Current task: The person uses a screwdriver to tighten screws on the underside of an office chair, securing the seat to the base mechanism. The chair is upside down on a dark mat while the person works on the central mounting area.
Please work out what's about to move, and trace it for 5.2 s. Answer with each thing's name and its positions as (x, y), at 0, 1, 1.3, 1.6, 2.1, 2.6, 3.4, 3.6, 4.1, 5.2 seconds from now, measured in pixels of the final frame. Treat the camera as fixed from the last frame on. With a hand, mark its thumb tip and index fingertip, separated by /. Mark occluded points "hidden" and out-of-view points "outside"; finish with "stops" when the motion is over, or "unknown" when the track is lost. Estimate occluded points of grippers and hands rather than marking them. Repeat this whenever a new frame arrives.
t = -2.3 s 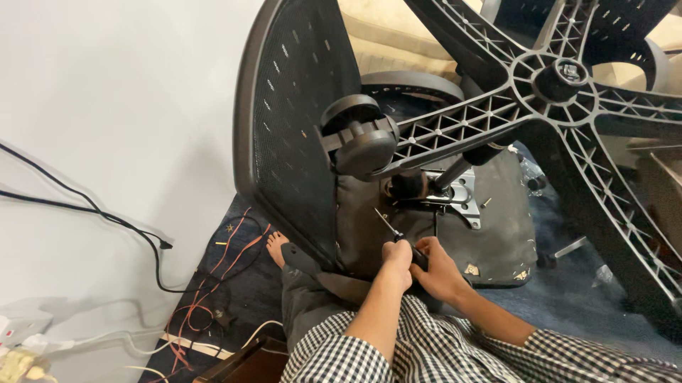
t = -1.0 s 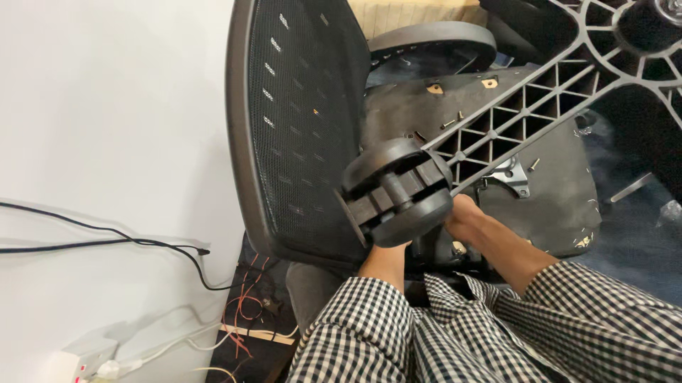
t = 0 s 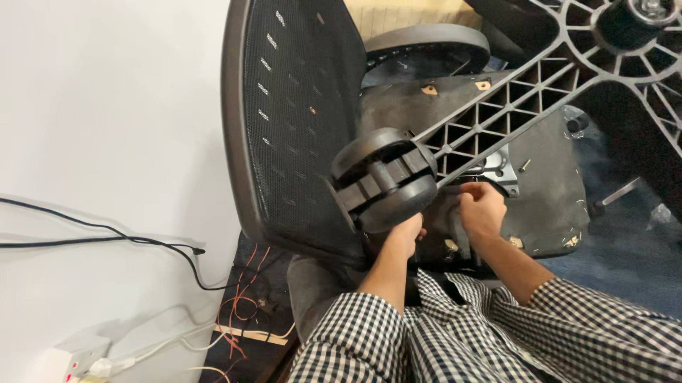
wheeled chair base with mounting plate and lever: (559, 90) (544, 84) (533, 88) (534, 90) (532, 84) (533, 90) (539, 90) (537, 90) (540, 96) (534, 96)
left hand: (417, 214)/(414, 207) (416, 223)/(410, 203) (418, 216)/(415, 207) (416, 214)/(413, 207) (409, 226)/(399, 200) (408, 217)/(406, 204) (419, 207)/(410, 210) (411, 208)/(407, 210) (413, 207)/(408, 207) (412, 204)/(401, 201)
right hand: (470, 199)/(467, 193) (476, 210)/(471, 224) (469, 208)/(464, 223) (469, 210)/(465, 224) (472, 212)/(470, 225) (470, 206)/(470, 223) (467, 202)/(461, 217) (465, 202)/(460, 218) (462, 202)/(458, 217) (443, 221)/(443, 210)

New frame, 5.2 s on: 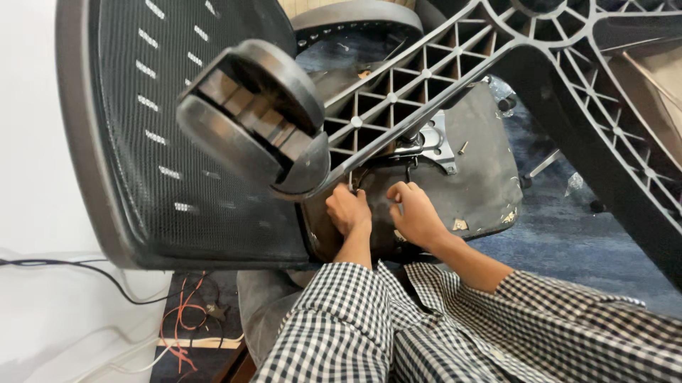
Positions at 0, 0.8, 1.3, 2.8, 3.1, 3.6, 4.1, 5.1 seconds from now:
black-handled screwdriver: (351, 188) (337, 193) (351, 199) hidden hidden (363, 203) (366, 201) (360, 191)
left hand: (362, 192)/(351, 189) (359, 187)/(350, 196) (363, 198)/(364, 203) (358, 194)/(356, 200) (351, 193)/(346, 200) (370, 209)/(367, 204) (372, 211)/(368, 205) (365, 212)/(360, 187)
right hand: (393, 208)/(392, 196) (373, 205)/(370, 198) (366, 191)/(376, 190) (357, 192)/(369, 192) (355, 199)/(366, 194) (363, 194)/(372, 191) (370, 187)/(372, 188) (410, 206)/(414, 208)

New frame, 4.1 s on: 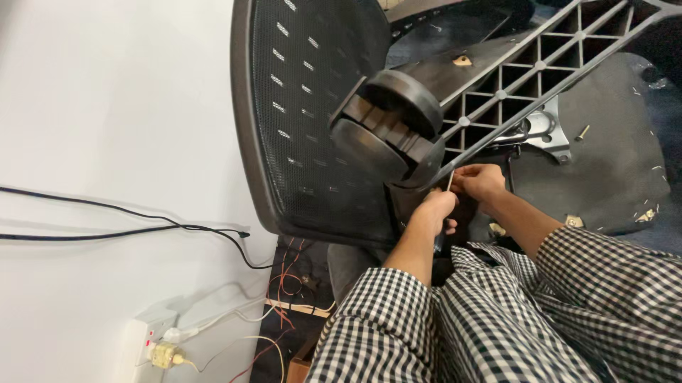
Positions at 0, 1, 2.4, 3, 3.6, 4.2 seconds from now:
black-handled screwdriver: (449, 189) (444, 179) (429, 200) (419, 175) (413, 163) (420, 163)
wheeled chair base with mounting plate and lever: (588, 53) (600, 52) (602, 36) stops
small brass screw: hidden hidden (441, 179) (441, 179) (420, 158) (415, 162)
left hand: (455, 200)/(449, 193) (449, 200)/(444, 175) (423, 228)/(415, 182) (411, 203)/(409, 163) (420, 177)/(420, 153) (422, 178)/(430, 158)
right hand: (454, 175)/(456, 176) (499, 197)/(502, 199) (458, 213)/(455, 181) (444, 194)/(451, 170) (434, 165)/(441, 156) (434, 165)/(436, 156)

